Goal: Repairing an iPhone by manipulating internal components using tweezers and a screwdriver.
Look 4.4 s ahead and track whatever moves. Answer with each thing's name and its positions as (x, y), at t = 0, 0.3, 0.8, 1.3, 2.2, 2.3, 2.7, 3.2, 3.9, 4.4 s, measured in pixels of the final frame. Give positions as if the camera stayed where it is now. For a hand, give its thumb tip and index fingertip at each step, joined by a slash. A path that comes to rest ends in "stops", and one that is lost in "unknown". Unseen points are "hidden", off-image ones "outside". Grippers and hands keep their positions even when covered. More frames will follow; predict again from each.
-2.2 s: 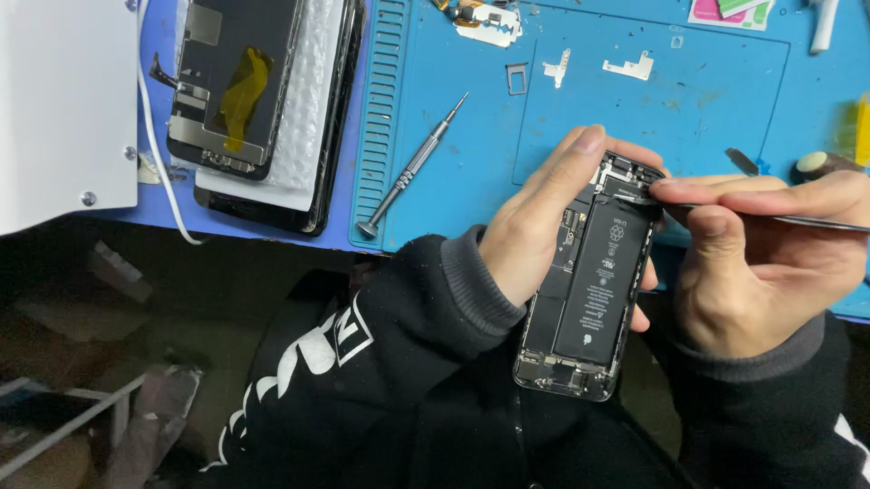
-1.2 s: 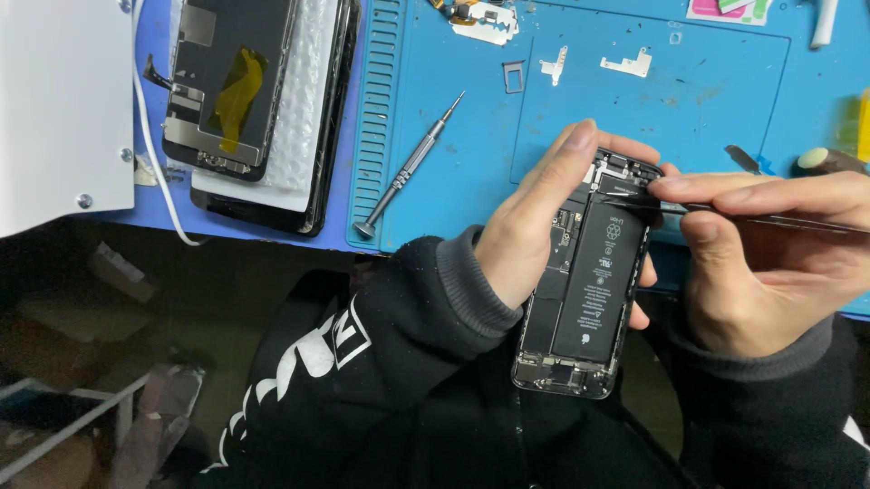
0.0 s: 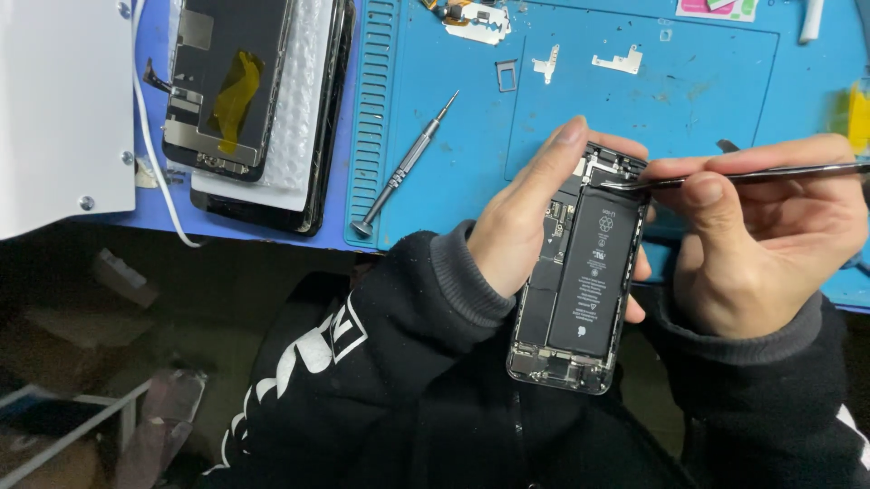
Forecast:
curved-tip black tweezers: (741, 177) (762, 173) (735, 192) (741, 207) (758, 193) (762, 187) (726, 208) (730, 209) (745, 233) (799, 235)
left hand: (565, 122)/(641, 156) (558, 118)/(646, 153) (562, 117)/(648, 161) (565, 118)/(646, 161) (559, 119)/(645, 158) (558, 119)/(643, 158) (558, 117)/(637, 152) (563, 117)/(640, 152) (569, 123)/(655, 171) (548, 110)/(643, 158)
right hand: (700, 175)/(725, 185) (746, 171)/(769, 164) (689, 181)/(718, 189) (695, 186)/(730, 189) (732, 192)/(746, 188) (754, 181)/(768, 177) (685, 194)/(721, 194) (688, 185)/(721, 184) (690, 200)/(728, 209) unknown

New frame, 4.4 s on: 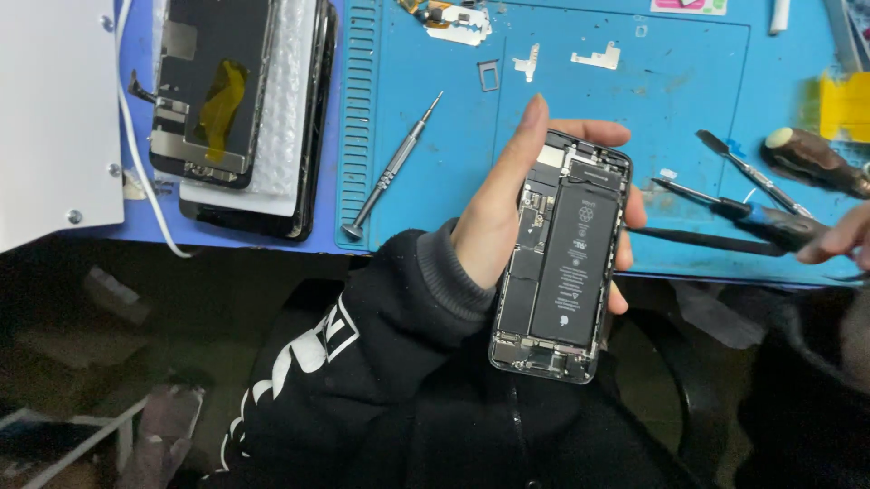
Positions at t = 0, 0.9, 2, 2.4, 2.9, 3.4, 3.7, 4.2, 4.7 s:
opened iPhone with exposed battery: (561, 255) (567, 224) (594, 199) (598, 204) (602, 208) (601, 207) (596, 211) (590, 220) (588, 224)
curved-tip black tweezers: (783, 214) (854, 212) hidden hidden hidden hidden hidden hidden hidden
straight black tweezers: (707, 240) (707, 240) (697, 153) (695, 152) (693, 164) (692, 165) (694, 168) (690, 183) (685, 179)
left hand: (527, 102)/(625, 145) (517, 109)/(603, 96) (590, 179)/(587, 84) (603, 176)/(600, 95) (588, 126)/(616, 105) (598, 133)/(624, 105) (614, 142)/(628, 117) (611, 167)/(631, 110) (613, 169)/(632, 126)

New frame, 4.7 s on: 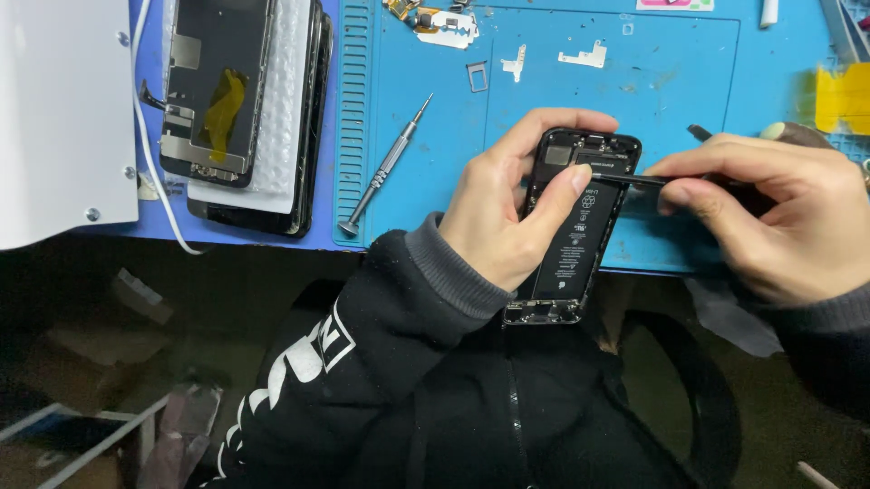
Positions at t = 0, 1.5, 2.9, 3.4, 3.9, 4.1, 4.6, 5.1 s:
opened iPhone with exposed battery: (570, 227) (571, 239) (571, 242) (571, 249) (570, 248) (569, 250) (568, 239) (569, 246)
straight black tweezers: (669, 183) (659, 172) (657, 175) (651, 185) (651, 184) (652, 185) (651, 178) (656, 179)
right hand: (677, 186)/(661, 170) (679, 186)/(662, 163) (676, 197)/(662, 159) (669, 208)/(653, 180) (681, 206)/(658, 170) (686, 202)/(661, 172) (664, 193)/(651, 166) (667, 202)/(649, 191)

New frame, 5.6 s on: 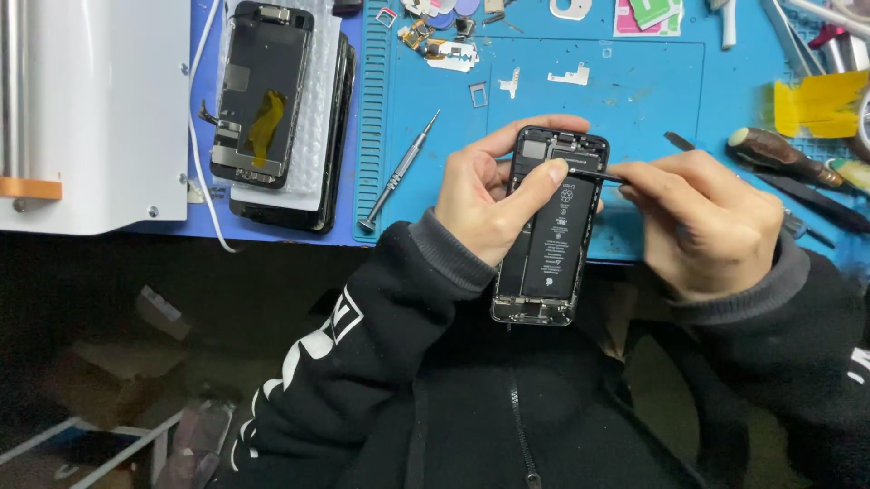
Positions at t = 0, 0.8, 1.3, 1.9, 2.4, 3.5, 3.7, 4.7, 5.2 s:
straight black tweezers: (629, 182) (633, 189) (632, 185) (628, 176) (622, 168) (637, 198) (637, 196) (629, 190) (629, 202)
left hand: (565, 168)/(585, 125) (569, 174)/(593, 130) (568, 170)/(589, 129) (561, 161)/(588, 127) (549, 136)/(587, 125) (574, 176)/(601, 140) (573, 175)/(600, 141) (565, 166)/(591, 135) (566, 169)/(596, 140)
right hand: (639, 182)/(622, 163) (637, 196)/(621, 193) (629, 193)/(625, 178) (625, 174)/(624, 158) (622, 168)/(624, 158) (641, 205)/(628, 206) (644, 208)/(624, 194) (643, 194)/(630, 170) (633, 212)/(620, 203)

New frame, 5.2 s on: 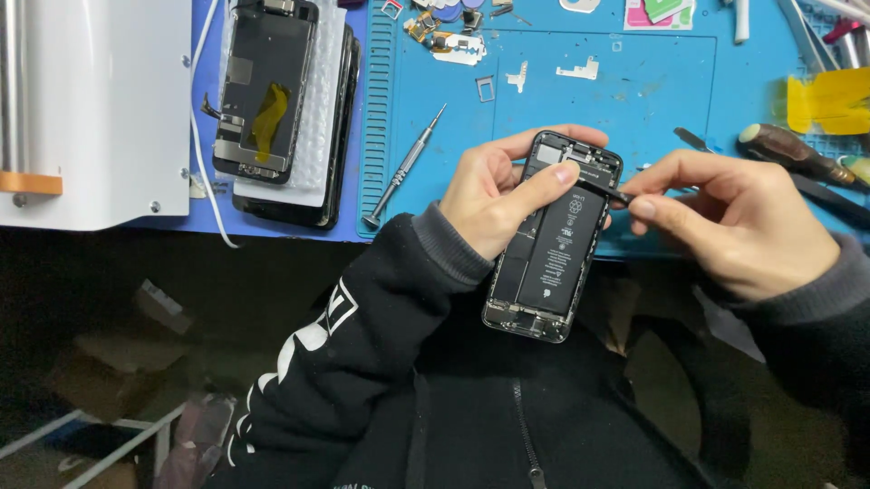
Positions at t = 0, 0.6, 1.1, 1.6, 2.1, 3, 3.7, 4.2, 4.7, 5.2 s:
right hand: (639, 212)/(626, 203) (636, 205)/(633, 194) (632, 198)/(635, 186) (642, 205)/(618, 206) (637, 211)/(620, 191) (645, 199)/(626, 168) (631, 204)/(612, 215) (629, 205)/(617, 192) (624, 192)/(629, 178) (636, 192)/(624, 176)

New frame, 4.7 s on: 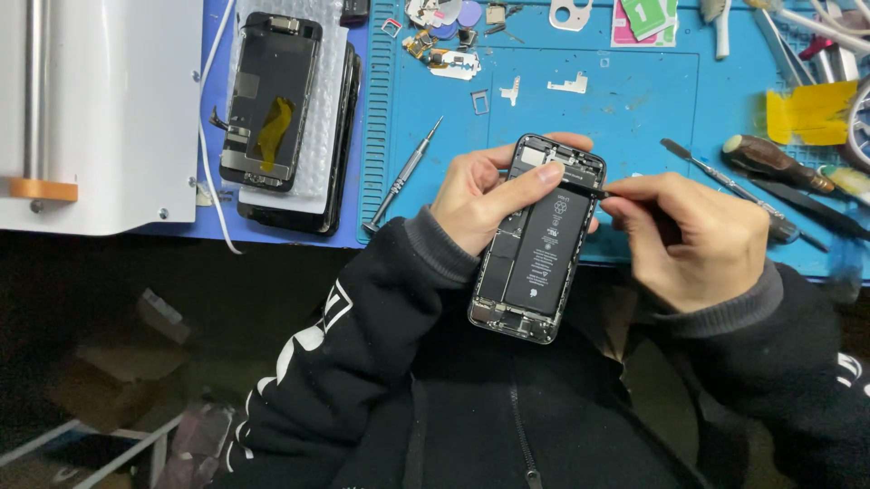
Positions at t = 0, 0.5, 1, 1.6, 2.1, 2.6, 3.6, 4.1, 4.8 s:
right hand: (613, 197)/(618, 183) (625, 196)/(612, 180) (623, 209)/(601, 213) (622, 203)/(612, 183) (647, 197)/(614, 172) (609, 200)/(609, 186) (611, 204)/(596, 204) (616, 195)/(612, 176) (611, 203)/(617, 194)

